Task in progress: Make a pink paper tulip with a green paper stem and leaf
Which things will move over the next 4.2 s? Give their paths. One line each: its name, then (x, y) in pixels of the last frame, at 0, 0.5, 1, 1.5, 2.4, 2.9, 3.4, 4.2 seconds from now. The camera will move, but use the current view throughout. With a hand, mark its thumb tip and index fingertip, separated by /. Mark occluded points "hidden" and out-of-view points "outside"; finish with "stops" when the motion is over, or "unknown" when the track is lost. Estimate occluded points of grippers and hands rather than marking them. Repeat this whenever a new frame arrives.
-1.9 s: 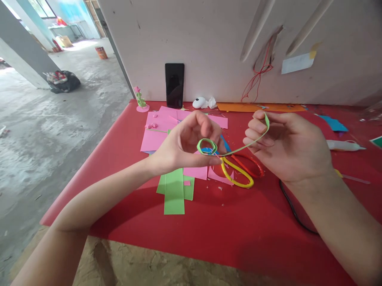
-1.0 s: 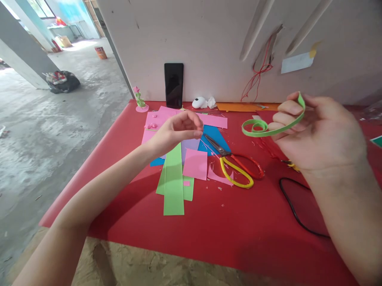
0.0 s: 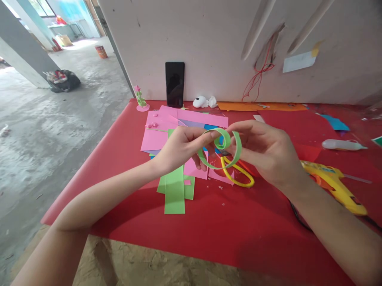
curled green paper strip: (221, 146) (222, 135) (244, 133) (234, 148) (231, 154) (228, 152) (224, 151) (219, 155)
left hand: (231, 132)/(215, 154) (231, 126)/(211, 152) (222, 136)/(228, 145) (227, 147)/(235, 134) (229, 159)/(229, 145) (227, 152)/(228, 142) (228, 150)/(228, 142) (226, 166)/(232, 150)
right hand: (225, 146)/(224, 135) (237, 138)/(236, 142) (250, 133)/(255, 127) (244, 142)/(234, 142) (247, 144)/(239, 149) (243, 140)/(241, 149) unknown

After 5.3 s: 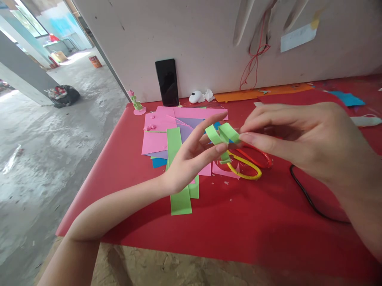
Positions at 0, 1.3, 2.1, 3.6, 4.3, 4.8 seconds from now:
curled green paper strip: (223, 137) (223, 141) (226, 145) (229, 139) (247, 124) (259, 110)
left hand: (229, 145)/(231, 115) (216, 135)/(231, 125) (225, 141)/(227, 135) (231, 153)/(229, 153) (228, 150)/(222, 156) (228, 150)/(220, 158)
right hand: (241, 135)/(241, 142) (232, 141)/(229, 141) (230, 136)/(233, 138) (240, 125)/(239, 130) (272, 100)/(273, 109) unknown

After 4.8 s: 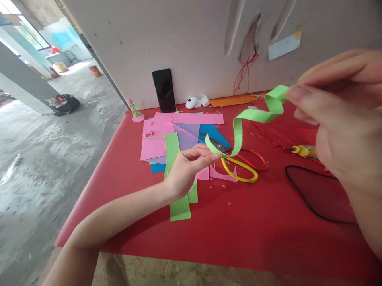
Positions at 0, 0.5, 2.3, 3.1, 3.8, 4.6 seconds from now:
curled green paper strip: (248, 117) (237, 132) (220, 155) (215, 156) (218, 170) (217, 170)
left hand: (221, 154)/(214, 162) (224, 158)/(217, 163) (217, 151)/(221, 148) (210, 140)/(221, 137) (223, 153)/(232, 154) (219, 154)/(219, 155)

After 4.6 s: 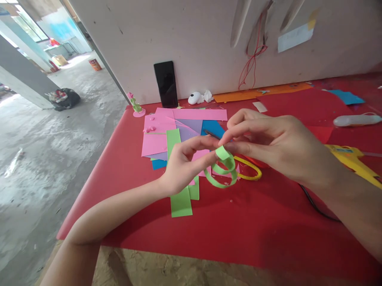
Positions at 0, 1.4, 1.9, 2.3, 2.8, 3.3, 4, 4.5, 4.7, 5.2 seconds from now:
curled green paper strip: (222, 167) (225, 129) (247, 89) (258, 84) (241, 123) (221, 153) (223, 146) (229, 145) (228, 144) (219, 147)
left hand: (225, 150)/(224, 152) (228, 152)/(222, 154) (193, 116)/(189, 119) (184, 111)/(179, 114) (201, 119)/(208, 115) (224, 150)/(227, 143) (225, 157)/(224, 147) (211, 141)/(213, 151) (214, 145)/(212, 150) (213, 138)/(222, 136)
right hand: (221, 142)/(219, 146) (241, 119)/(240, 121) (301, 76)/(290, 74) unknown

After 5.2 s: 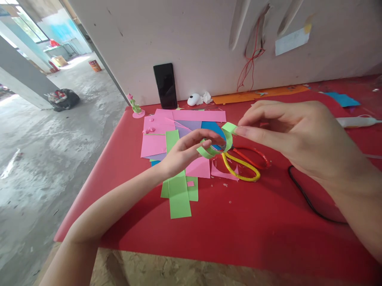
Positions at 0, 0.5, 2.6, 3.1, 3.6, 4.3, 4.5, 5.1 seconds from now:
curled green paper strip: (218, 148) (225, 144) (232, 134) stops
thin green paper stem: (157, 133) (157, 133) (157, 133) (157, 133) (168, 133) (209, 133) (228, 148) (221, 168)
left hand: (212, 139)/(220, 138) (204, 132)/(219, 133) (209, 153)/(216, 160) (220, 157)/(222, 151) unknown

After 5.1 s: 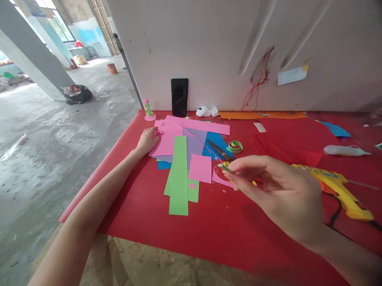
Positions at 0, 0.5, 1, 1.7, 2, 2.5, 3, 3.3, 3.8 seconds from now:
thin green paper stem: (226, 168) (231, 168) (223, 165) (213, 163) (213, 163) (212, 164) (204, 179) (212, 177) (215, 174)
pink paper tulip bud: (156, 133) (154, 134) (186, 159) (191, 171) (190, 171) (191, 168) (196, 186) (198, 186) (196, 182)
left hand: (161, 133)/(158, 129) (160, 133)/(157, 128) (187, 161)/(188, 156) (191, 182)/(197, 162) (193, 177)/(197, 164) (202, 180)/(197, 161) (212, 202)/(207, 181) (210, 198)/(208, 184) (207, 197)/(197, 181)
right hand: (229, 173)/(232, 174) (223, 174)/(231, 180) (216, 174)/(221, 174) (209, 168)/(214, 171) (209, 168)/(215, 170) (206, 169)/(211, 173) (200, 190)/(204, 192) (200, 193)/(201, 188) (204, 183)/(200, 182)

